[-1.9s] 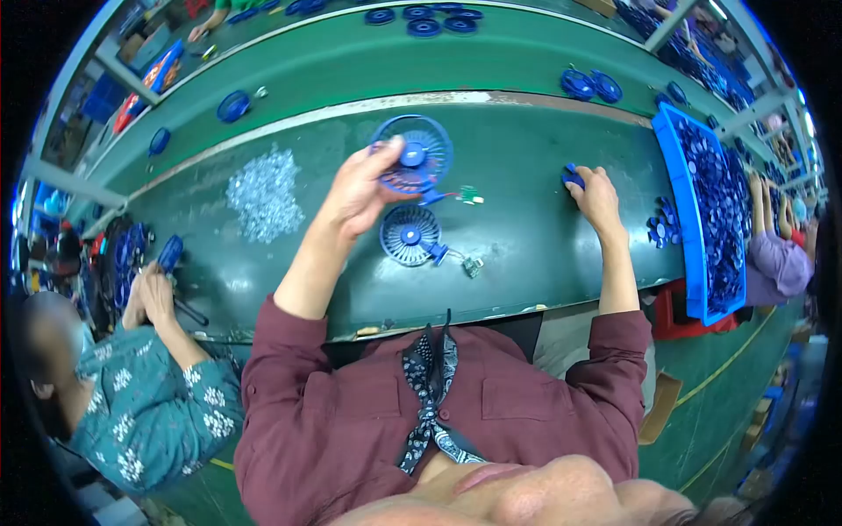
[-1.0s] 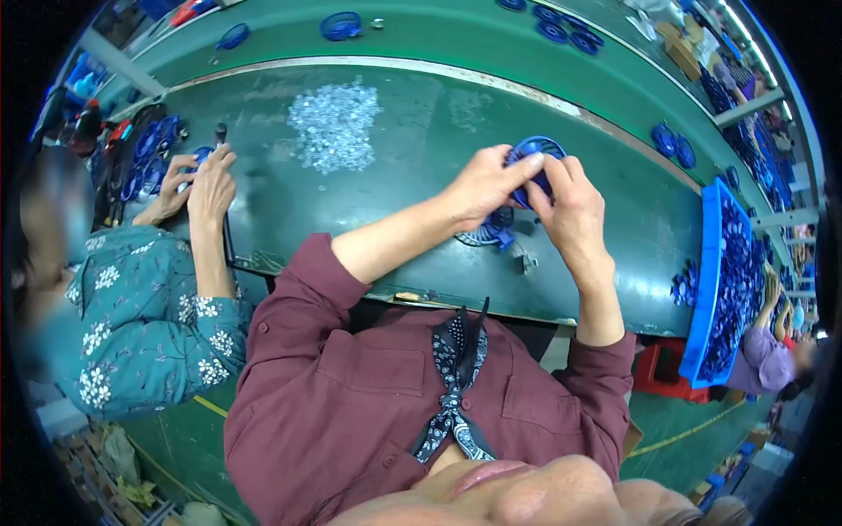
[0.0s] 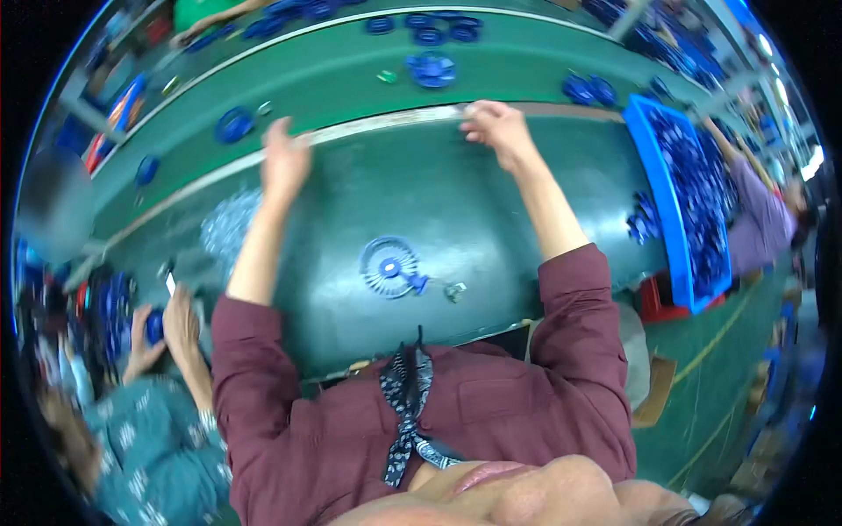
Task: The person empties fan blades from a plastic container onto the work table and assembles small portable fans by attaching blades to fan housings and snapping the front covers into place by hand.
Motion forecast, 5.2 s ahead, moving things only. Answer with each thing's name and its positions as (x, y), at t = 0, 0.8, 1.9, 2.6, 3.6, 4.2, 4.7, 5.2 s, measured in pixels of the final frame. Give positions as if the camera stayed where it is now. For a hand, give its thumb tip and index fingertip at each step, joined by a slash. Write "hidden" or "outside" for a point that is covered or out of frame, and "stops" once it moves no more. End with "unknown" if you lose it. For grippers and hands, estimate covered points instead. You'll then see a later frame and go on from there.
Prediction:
blue fan housing with wired circuit board: (236, 125) (360, 140) (381, 181) (425, 195) (527, 80) stops
blue fan housing with wired circuit board: (147, 171) (147, 171) (147, 171) (147, 171) (147, 171) (197, 134) (216, 123) (257, 110)
blue fan housing with wired circuit board: hidden hidden (140, 185) (140, 185) (140, 185) (140, 185) (164, 156) (213, 155)
blue fan blade: hidden (546, 172) (476, 187) (439, 188) (525, 79) stops
blue fan blade: hidden hidden (554, 188) (554, 188) (554, 188) (511, 180) (471, 198) (465, 196)
left hand: (306, 135)/(285, 118) (361, 172)/(366, 151) (363, 175)/(381, 178) (398, 211)/(391, 194) (395, 251)/(389, 236) (232, 128)/(215, 125) (200, 125)/(183, 133) (244, 102)/(237, 101)
right hand: (468, 110)/(468, 108) (551, 187)/(557, 172) (459, 215)/(465, 186) (420, 221)/(417, 177) (577, 188)/(579, 183) (516, 180)/(515, 171) (483, 197)/(483, 199) (478, 194)/(476, 196)

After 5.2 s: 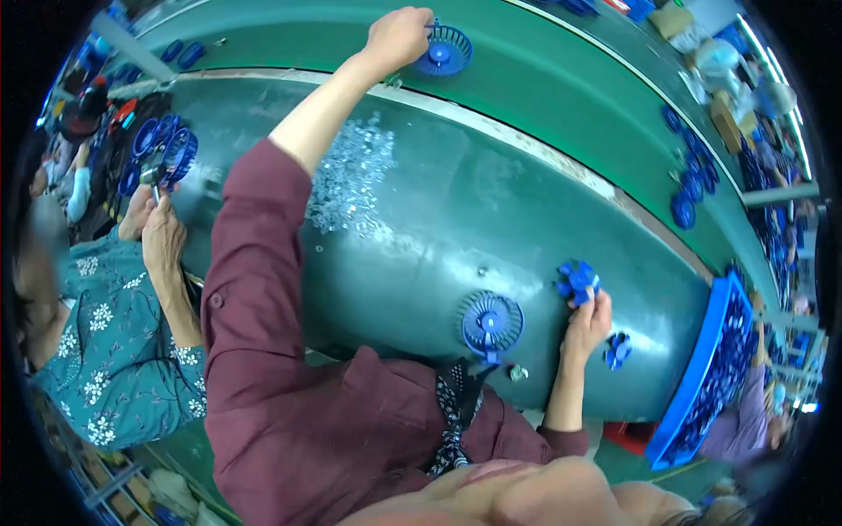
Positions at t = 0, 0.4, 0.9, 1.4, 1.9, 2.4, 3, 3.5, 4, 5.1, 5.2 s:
blue fan housing with wired circuit board: (442, 51) (515, 193) (512, 253) (502, 281) (500, 315) (517, 307) (685, 248) stops
blue fan housing with wired circuit board: (371, 68) (466, 145) (459, 137) (459, 137) (459, 137) (459, 137) (491, 203) (522, 229) (560, 323) hidden hidden
blue fan blade: (578, 281) (577, 304) (569, 307) (568, 308) (500, 295) (517, 300) (685, 248) (685, 248) (685, 248) hidden hidden
blue fan blade: (617, 351) (617, 351) (617, 351) (617, 351) (617, 351) (617, 351) (617, 351) (600, 335) (559, 314) hidden hidden
left hand: (434, 34)/(424, 26) (506, 152)/(510, 143) (505, 218)/(513, 230) (498, 236)/(504, 245) (509, 266)/(512, 252) (516, 259)/(511, 236) (494, 198)/(485, 185) (520, 202)/(514, 217) (569, 319)/(566, 296) (485, 372)/(502, 335) (486, 361)/(499, 332)
right hand: (590, 291)/(585, 288) (598, 319)/(608, 308) (563, 326)/(579, 306) (565, 311)/(580, 296) (501, 286)/(514, 261) (515, 274)/(522, 268) (630, 353)/(641, 342) (592, 349)/(614, 330) (551, 326)/(573, 308) (520, 367)/(531, 345) (505, 373)/(515, 354)

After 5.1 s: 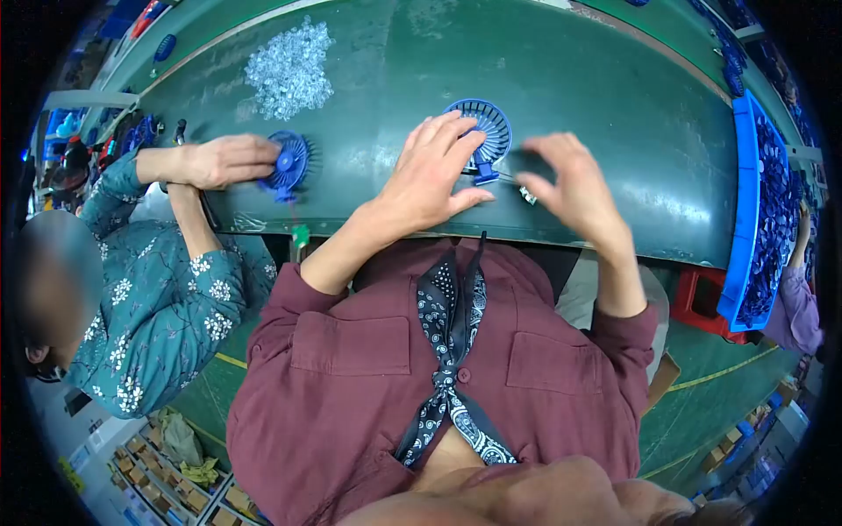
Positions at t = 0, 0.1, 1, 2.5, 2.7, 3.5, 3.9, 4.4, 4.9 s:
blue fan housing with wired circuit board: (476, 133) (476, 133) (477, 134) (487, 208) (486, 214) (487, 254) (473, 183) (462, 180) (452, 170)
left hand: (483, 191)/(482, 137) (482, 180)/(482, 140) (485, 160)/(478, 140) (477, 235)/(496, 223) (483, 243)/(496, 230) (480, 280)/(497, 263) (471, 197)/(482, 184) (459, 189)/(470, 173) (438, 133)/(450, 123)
right hand: (526, 179)/(529, 149) (513, 193)/(515, 166) (497, 196)/(501, 193) (502, 247)/(493, 220) (501, 253)/(491, 229) (495, 281)/(499, 259) (520, 202)/(505, 170) (501, 192)/(505, 185) (502, 139)/(498, 127)

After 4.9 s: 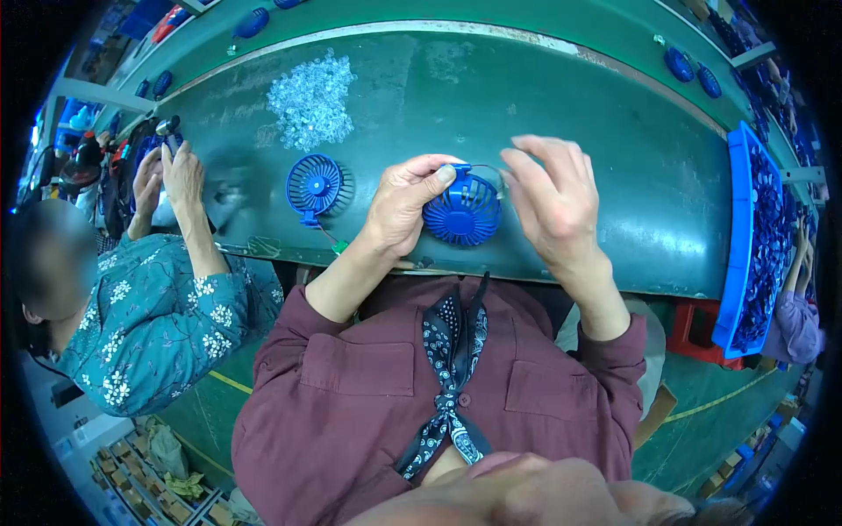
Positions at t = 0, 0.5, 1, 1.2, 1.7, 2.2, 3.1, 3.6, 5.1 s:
blue fan housing with wired circuit board: (462, 209) (445, 166) (443, 165) (442, 167) (442, 165) (446, 166) (477, 183) stops
blue fan housing with wired circuit board: hidden hidden hidden hidden hidden hidden outside outside (482, 96)
left hand: (453, 172)/(464, 164) (432, 127)/(433, 130) (439, 194)/(444, 162) (442, 206)/(443, 170) (441, 205)/(439, 172) (444, 205)/(442, 176) (473, 106)/(473, 81) outside (762, 214)/(761, 182)
right hand: (512, 178)/(510, 167) (454, 202)/(449, 157) (460, 199)/(448, 155) (462, 196)/(448, 151) (395, 300)/(383, 290) (404, 300)/(390, 288) (763, 270)/(778, 279) (753, 257)/(760, 258) (739, 319)/(761, 317)

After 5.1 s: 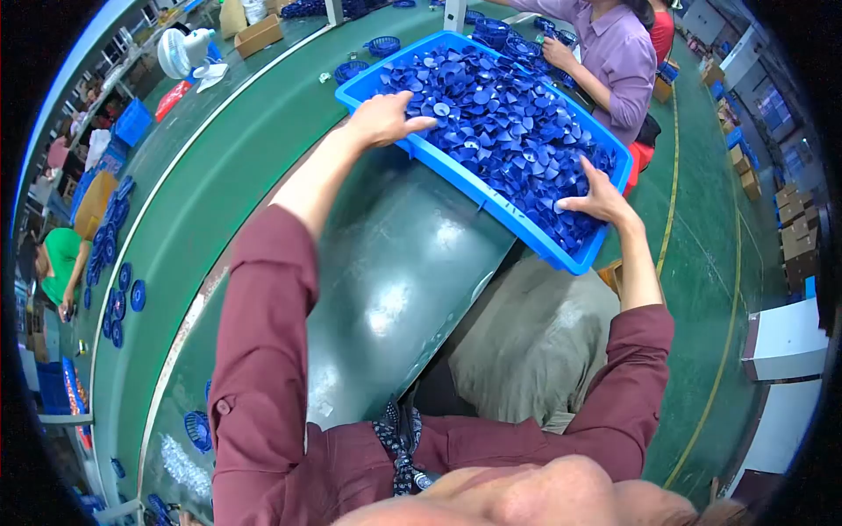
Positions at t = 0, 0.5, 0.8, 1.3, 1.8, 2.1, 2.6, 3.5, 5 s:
bunch of blue fan blades: (493, 131) (486, 135) (496, 131) (477, 102) (321, 263) (313, 349) stops
bunch of blue fan blades: hidden hidden hidden hidden hidden hidden (467, 113) (483, 109) (305, 339)
left hand: (433, 125)/(406, 96) (469, 160)/(440, 121) (497, 152)/(474, 101) (474, 112)/(466, 80) (298, 290)/(295, 256) (266, 329)/(259, 292) (402, 100)/(381, 91) (485, 107)/(455, 75) (224, 334)/(217, 300)
right hand: (561, 208)/(584, 156) (493, 180)/(516, 124) (496, 174)/(521, 129) (471, 142)/(496, 86) (343, 291)/(322, 238) (369, 254)/(348, 205) (526, 117)/(553, 123) (490, 110)/(486, 109) (424, 150)/(438, 106)

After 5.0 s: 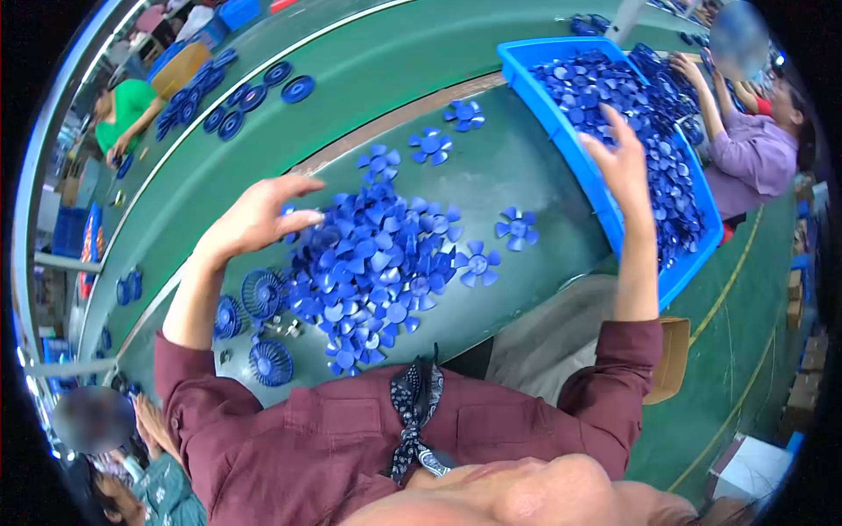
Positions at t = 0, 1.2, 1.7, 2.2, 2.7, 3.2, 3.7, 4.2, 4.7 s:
blue fan housing with wired circuit board: (263, 295) (263, 295) (263, 295) (263, 295) (266, 288) (229, 277) (218, 331) (235, 362) (218, 203)
blue fan blade: hidden hidden hidden (280, 227) (280, 227) (255, 201) (220, 328) (236, 361) (223, 198)
bunch of blue fan blades: (618, 125) (623, 112) (411, 179) (380, 212) stops
left hand: (319, 223)/(321, 187) (625, 129)/(618, 105) (394, 214)/(385, 160) (331, 376)/(326, 342) (256, 275)/(250, 260) (218, 265)/(221, 265) (195, 308)/(226, 307) (237, 362)/(230, 342) (202, 293)/(198, 274)
right hand: (582, 138)/(604, 106) (605, 128)/(617, 114) (423, 226)/(442, 151) (443, 212)/(442, 174) (272, 236)/(271, 220) (251, 209)/(260, 185) (233, 336)/(219, 317) (246, 367)/(220, 336) (227, 209)/(242, 206)

